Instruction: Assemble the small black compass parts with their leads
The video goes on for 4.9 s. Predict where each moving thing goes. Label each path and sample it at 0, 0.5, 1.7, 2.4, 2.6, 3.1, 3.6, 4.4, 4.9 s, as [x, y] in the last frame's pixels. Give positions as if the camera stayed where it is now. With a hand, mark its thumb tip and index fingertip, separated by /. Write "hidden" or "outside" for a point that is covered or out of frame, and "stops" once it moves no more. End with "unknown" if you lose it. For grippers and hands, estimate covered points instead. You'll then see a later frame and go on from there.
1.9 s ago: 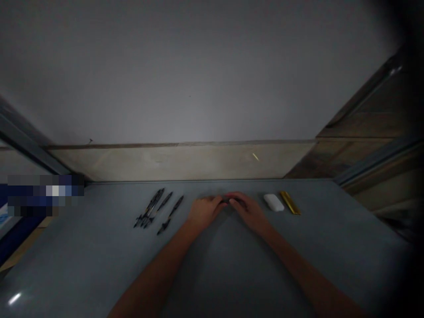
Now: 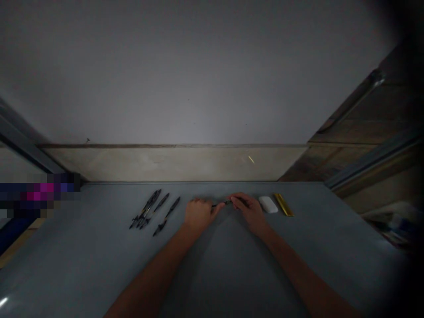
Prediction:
black pen with clear barrel: [221, 204] [208, 199] [210, 202] [204, 199] [206, 200] [207, 200] [206, 200] [205, 199] [202, 198]
black pen grip section: [240, 201] hidden [226, 204] [235, 210] stops
left hand: [223, 204]/[210, 208] [218, 197]/[208, 206] [223, 205]/[218, 204] [213, 193]/[213, 201] [216, 196]/[214, 200] [217, 197]/[215, 200] [217, 197]/[215, 198] [216, 196]/[216, 197] [210, 190]/[211, 201]

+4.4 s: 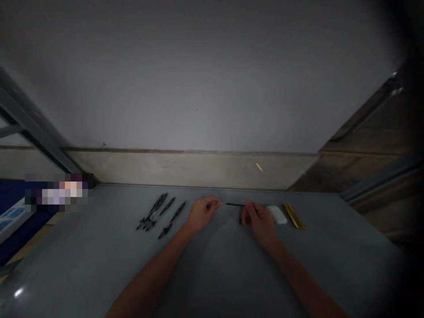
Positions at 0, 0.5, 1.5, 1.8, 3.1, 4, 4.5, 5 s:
left hand: [221, 203]/[221, 204] [215, 197]/[216, 208] [215, 198]/[216, 206] [215, 196]/[212, 209] [214, 196]/[212, 206] [216, 198]/[215, 205] [217, 199]/[215, 201] [225, 208]/[220, 207]
right hand: [246, 200]/[244, 215] [241, 203]/[240, 213] [239, 205]/[239, 215] [241, 204]/[239, 217] [240, 204]/[238, 214] [239, 204]/[238, 213] [242, 204]/[240, 207] [235, 208]/[234, 211]

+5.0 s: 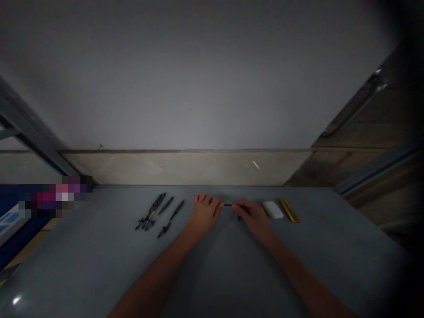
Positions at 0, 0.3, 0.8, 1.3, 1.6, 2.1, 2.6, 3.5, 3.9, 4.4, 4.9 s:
black pen with clear barrel: [211, 204] [213, 208] [204, 200] [204, 199] [205, 199] [205, 200] [210, 202] [211, 204] [212, 205] [217, 208] [224, 208]
thin black pen refill: [227, 205] [223, 209] [209, 198] [209, 197] [209, 197] [210, 198] [216, 202] [217, 203] [217, 205] hidden hidden
black pen grip section: [239, 217] [240, 214] [242, 210] [242, 208] [243, 210] [238, 207] [240, 208] [241, 211] [239, 212] [238, 211] hidden
left hand: [223, 205]/[219, 205] [230, 212]/[219, 209] [218, 197]/[209, 205] [215, 196]/[207, 204] [217, 196]/[208, 204] [217, 196]/[208, 204] [224, 203]/[213, 208] [225, 205]/[214, 208] [227, 206]/[214, 209] [227, 211]/[220, 208] [231, 219]/[234, 211]
right hand: [233, 205]/[232, 208] [230, 210]/[229, 217] [238, 205]/[231, 205] [240, 206]/[232, 195] [239, 207]/[235, 196] [235, 206]/[230, 202] [233, 206]/[228, 203] [232, 208]/[226, 205] [231, 210]/[225, 206] [231, 210]/[225, 203] [229, 214]/[222, 201]

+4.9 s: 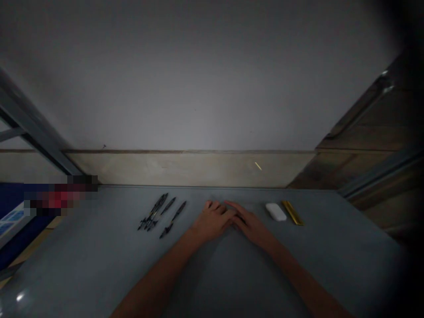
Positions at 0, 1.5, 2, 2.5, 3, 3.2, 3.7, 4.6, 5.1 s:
left hand: [234, 221]/[236, 213] [232, 216]/[229, 210] [230, 214]/[229, 209] [230, 213]/[225, 212] [231, 215]/[224, 211] [229, 212]/[223, 209] stops
right hand: [231, 215]/[224, 202] [233, 209]/[236, 216] [234, 208]/[234, 217] [232, 210]/[233, 218] [233, 210]/[234, 218] [232, 210]/[232, 214] [235, 207]/[236, 215] [236, 206]/[242, 220] [238, 203]/[238, 216]

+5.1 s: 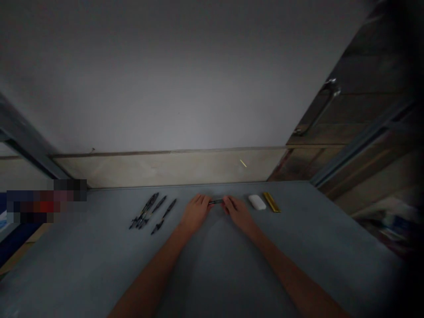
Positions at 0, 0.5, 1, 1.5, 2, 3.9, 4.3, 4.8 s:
black pen with clear barrel: [217, 201] [209, 196] [201, 200] [186, 204] [195, 200] [206, 194] stops
left hand: [213, 204]/[211, 203] [208, 201]/[206, 200] [206, 203]/[205, 201] [190, 204]/[189, 205] [190, 203]/[195, 211] [85, 198]/[77, 195] [84, 202]/[78, 192] [82, 198]/[61, 194]
right hand: [223, 196]/[224, 208] [219, 199]/[219, 207] [209, 211]/[204, 198] [202, 198]/[199, 197] [207, 186]/[201, 188] [225, 185]/[217, 195] stops

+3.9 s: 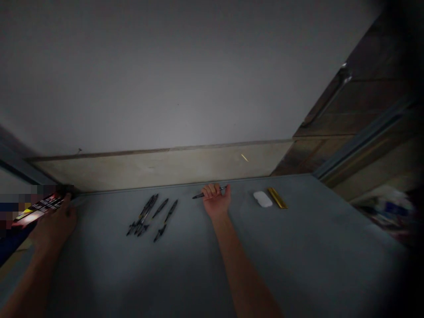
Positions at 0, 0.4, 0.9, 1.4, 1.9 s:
left hand: [76, 205]/[67, 201] [75, 209]/[67, 198] [72, 205]/[47, 202] [72, 209]/[47, 199] [69, 211]/[41, 204]

